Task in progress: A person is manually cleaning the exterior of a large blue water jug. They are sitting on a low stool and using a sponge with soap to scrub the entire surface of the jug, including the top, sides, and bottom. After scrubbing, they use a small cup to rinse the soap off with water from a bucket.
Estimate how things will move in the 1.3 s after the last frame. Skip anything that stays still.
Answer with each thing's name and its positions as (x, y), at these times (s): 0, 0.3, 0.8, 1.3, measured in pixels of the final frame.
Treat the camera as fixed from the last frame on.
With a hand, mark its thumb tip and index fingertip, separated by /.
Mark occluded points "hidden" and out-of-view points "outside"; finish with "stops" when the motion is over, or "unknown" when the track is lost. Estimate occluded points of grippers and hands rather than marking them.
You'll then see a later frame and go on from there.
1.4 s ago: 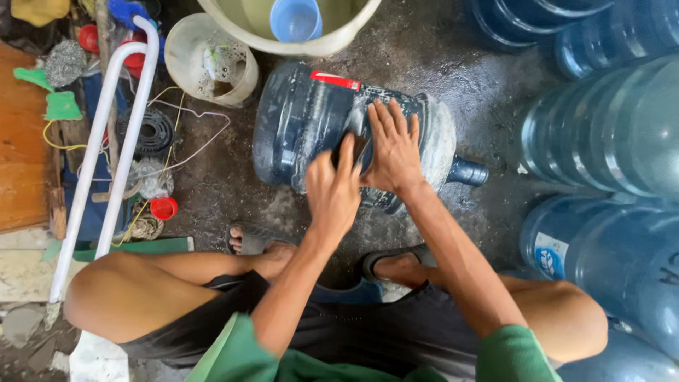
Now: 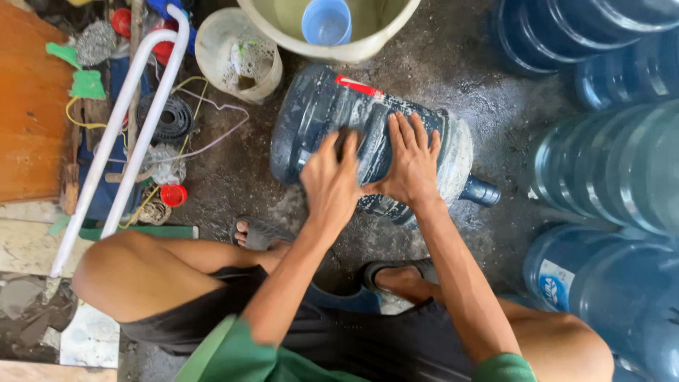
dark scrubbing sponge: (347, 143) (335, 65) (326, 86) (322, 107)
left hand: (370, 164)/(351, 134) (346, 87)/(345, 70) (341, 108)/(336, 81) (333, 126)/(331, 104)

